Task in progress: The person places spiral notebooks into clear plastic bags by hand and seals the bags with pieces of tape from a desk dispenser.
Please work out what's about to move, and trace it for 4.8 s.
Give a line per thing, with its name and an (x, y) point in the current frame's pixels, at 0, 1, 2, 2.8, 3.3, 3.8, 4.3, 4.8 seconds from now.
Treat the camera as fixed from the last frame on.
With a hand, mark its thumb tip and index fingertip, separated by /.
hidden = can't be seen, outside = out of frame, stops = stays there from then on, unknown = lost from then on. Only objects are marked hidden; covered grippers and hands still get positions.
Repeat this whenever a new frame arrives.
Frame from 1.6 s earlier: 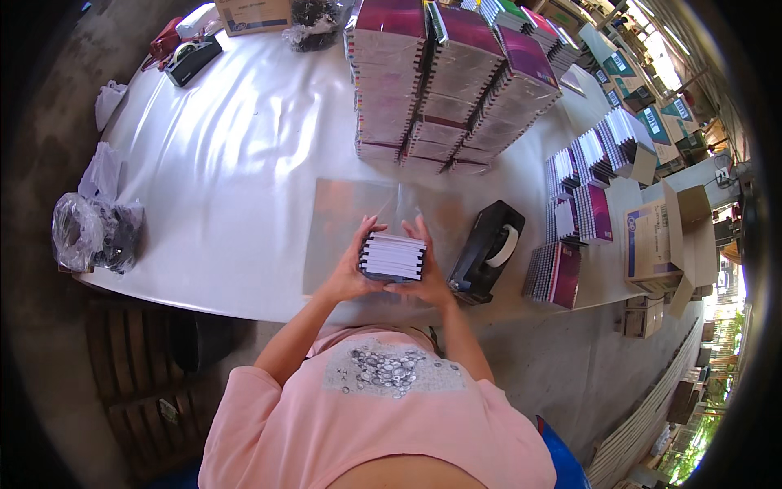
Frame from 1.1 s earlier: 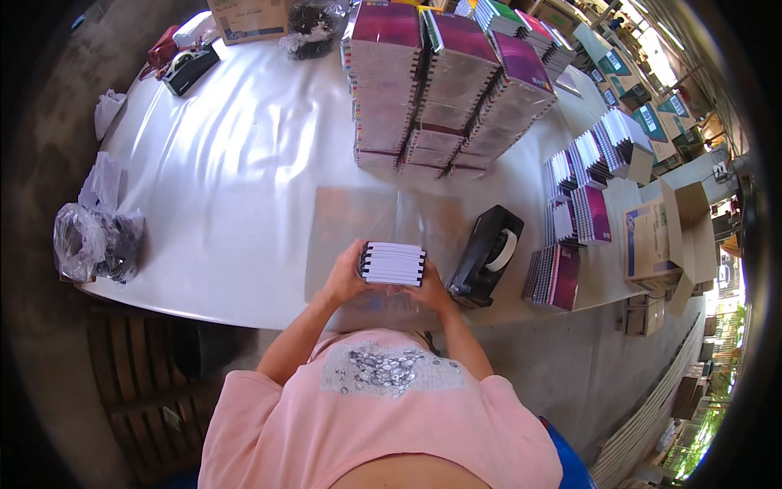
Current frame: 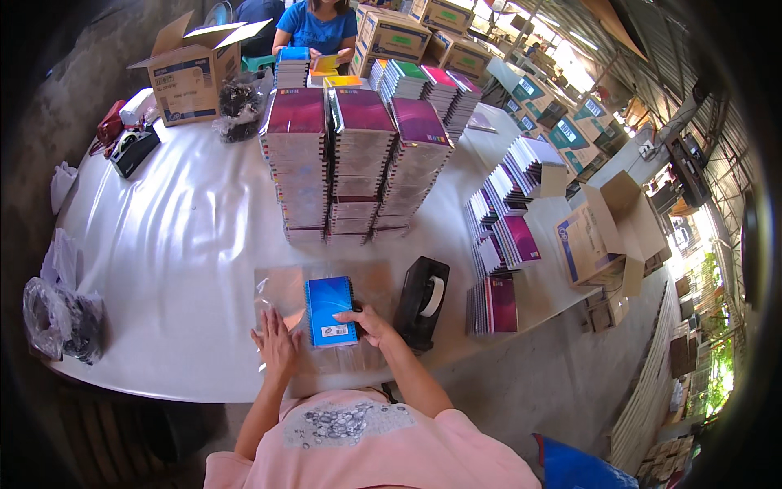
left hand: (297, 334)/(275, 312) (312, 338)/(295, 283) (312, 302)/(300, 259) (331, 331)/(333, 304) (330, 333)/(332, 304) (333, 330)/(344, 293) (330, 328)/(343, 291) (333, 328)/(337, 294)
right hand: (335, 317)/(333, 307) (336, 308)/(333, 301) (334, 311)/(358, 278) (345, 308)/(359, 289) (369, 329)/(390, 311) (363, 323)/(367, 304) (347, 333)/(345, 321) (343, 272)/(337, 242)

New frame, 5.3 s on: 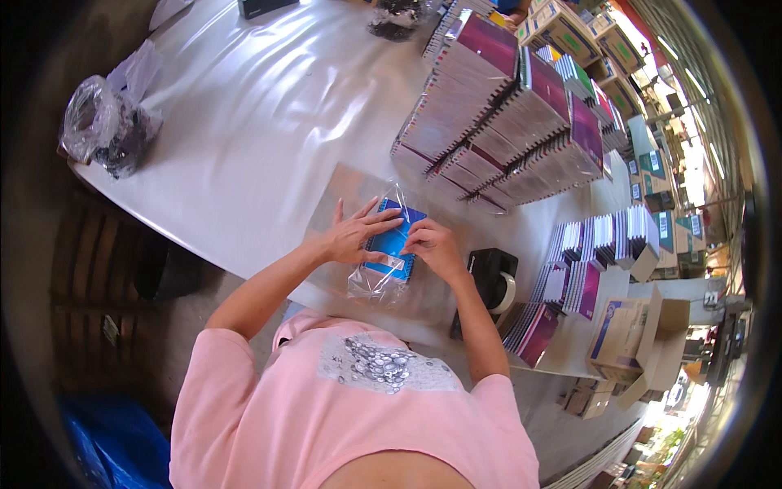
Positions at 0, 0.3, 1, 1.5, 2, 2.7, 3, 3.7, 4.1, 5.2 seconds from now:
left hand: (382, 261)/(398, 220) (399, 277)/(414, 228) (390, 250)/(402, 227) (387, 246)/(402, 217) (385, 246)/(400, 217) (390, 252)/(406, 218) (391, 252)/(405, 216) (380, 301)/(365, 219) (360, 264)/(383, 244) (352, 275)/(372, 244)
right hand: (409, 249)/(409, 242) (408, 246)/(410, 242) (390, 269)/(397, 218) (493, 332)/(499, 328) (482, 345)/(474, 346) (395, 233)/(427, 194) (401, 237)/(446, 198) (378, 276)/(418, 240) (391, 285)/(423, 254) (404, 286)/(432, 256)

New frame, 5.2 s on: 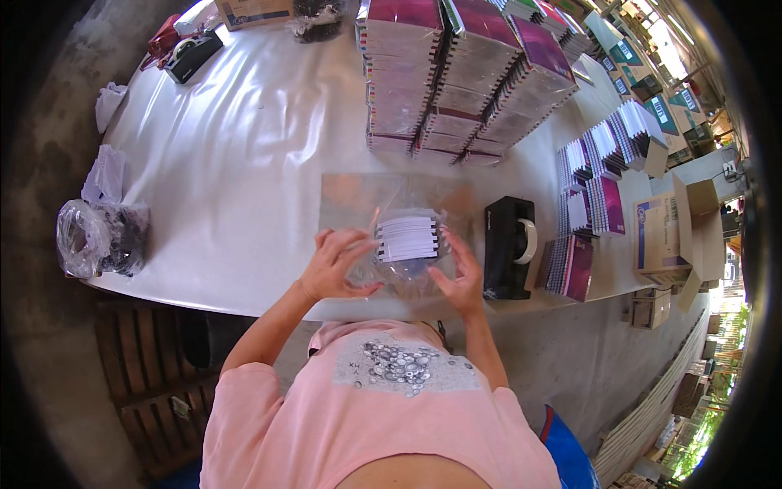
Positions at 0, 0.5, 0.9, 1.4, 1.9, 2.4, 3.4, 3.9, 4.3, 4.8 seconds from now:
left hand: (374, 279)/(379, 245) (376, 282)/(408, 254) (392, 216)/(401, 203) (391, 276)/(407, 238) (371, 272)/(408, 238) (361, 279)/(406, 242) (404, 258)/(414, 249) (395, 235)/(370, 189) (392, 213)/(393, 208) (391, 230)/(391, 219)
right hand: (428, 270)/(443, 231) (422, 267)/(413, 244) (421, 263)/(409, 244) (422, 264)/(411, 246) (517, 283)/(514, 286) (523, 303)/(523, 300) (426, 268)/(422, 243) (398, 228)/(402, 211) (399, 229)/(397, 216) (402, 226)/(402, 220)

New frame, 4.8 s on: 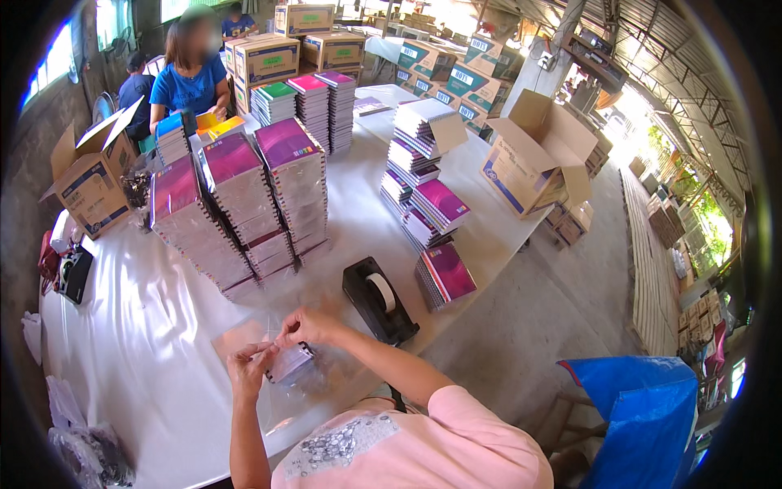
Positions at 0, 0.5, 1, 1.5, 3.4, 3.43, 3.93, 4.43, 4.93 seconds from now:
clear plastic wrapper: (290, 364) (283, 367) (292, 366) (297, 364) (300, 360) (302, 359) (313, 356) (284, 360) (286, 361)
left hand: (276, 355)/(272, 346) (287, 370)/(236, 336) (294, 374)/(291, 359) (292, 374)/(293, 358) (307, 377)/(297, 341) (308, 374)/(298, 337) (295, 391)/(264, 358) (289, 377)/(273, 370) (298, 399)/(266, 370)
right hand: (283, 347)/(280, 342) (284, 352)/(280, 348) (324, 376)/(311, 368) (401, 320)/(406, 324) (308, 382)/(313, 382) (307, 385)/(312, 384) (308, 379)/(298, 338) (311, 363)/(293, 347) (321, 367)/(298, 344)

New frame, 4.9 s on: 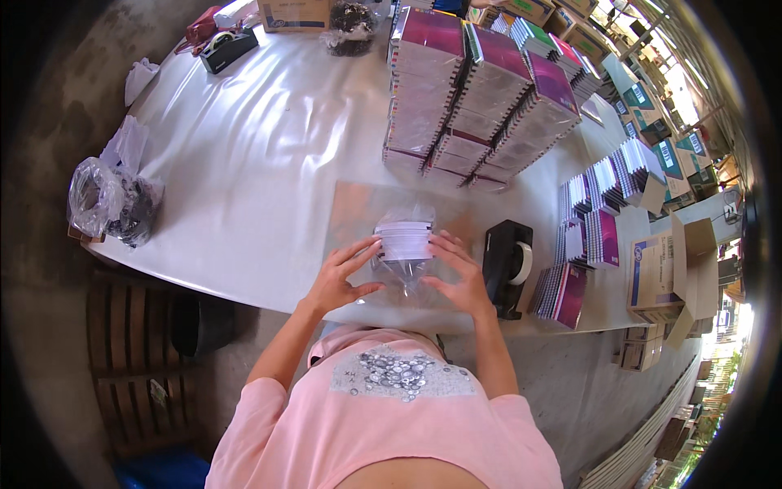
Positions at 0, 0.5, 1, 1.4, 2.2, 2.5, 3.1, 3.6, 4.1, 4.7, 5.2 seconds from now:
left hand: (380, 290)/(380, 244) (381, 282)/(407, 247) (374, 279)/(410, 250) (361, 281)/(411, 250) (353, 277)/(412, 250) (352, 277)/(414, 251) (353, 279)/(412, 249) (406, 258)/(409, 245) (405, 224)/(397, 203) (402, 227)/(397, 227) (395, 227)/(393, 215)
right hand: (425, 281)/(429, 246) (420, 281)/(403, 259) (411, 224)/(407, 219) (519, 261)/(526, 258) (515, 333)/(521, 333) (470, 278)/(491, 233) (440, 265)/(436, 214) (432, 236)/(466, 194) (400, 234)/(438, 187) (402, 235)/(408, 226) (405, 233)/(407, 222)

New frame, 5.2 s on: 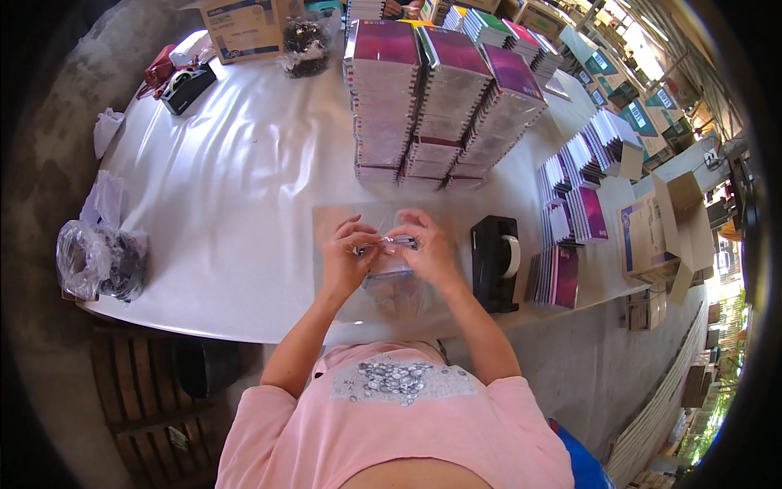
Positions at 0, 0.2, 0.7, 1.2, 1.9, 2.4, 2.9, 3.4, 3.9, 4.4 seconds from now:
stack of spiral notebooks: (389, 258) (389, 260) (394, 259) (388, 258) (390, 257) (387, 258) (394, 260) (387, 255) (492, 288) (553, 272)
clear plastic wrapper: (389, 260) (389, 263) (396, 265) (389, 266) (391, 262) (387, 261) (393, 262) (387, 257) (492, 288) (553, 272)
piece of clear tape: hidden hidden hidden hidden (499, 305) (394, 264) (394, 272) hidden hidden hidden
left hand: (379, 244)/(375, 232) (380, 255)/(375, 213) (370, 275)/(390, 259) (368, 272)/(383, 255) (371, 274)/(385, 257) (379, 279)/(374, 250) (377, 283)/(396, 256) (384, 275)/(385, 232) (434, 354)/(473, 332) (372, 293)/(363, 257)
right hand: (389, 248)/(390, 237) (392, 253)/(392, 243) (446, 295)/(431, 282) (504, 298)/(497, 299) (502, 307)/(505, 304) (409, 258)/(398, 264) (396, 273)/(389, 286) (383, 282)/(388, 298) (500, 312)/(520, 260) (559, 280)/(573, 252)

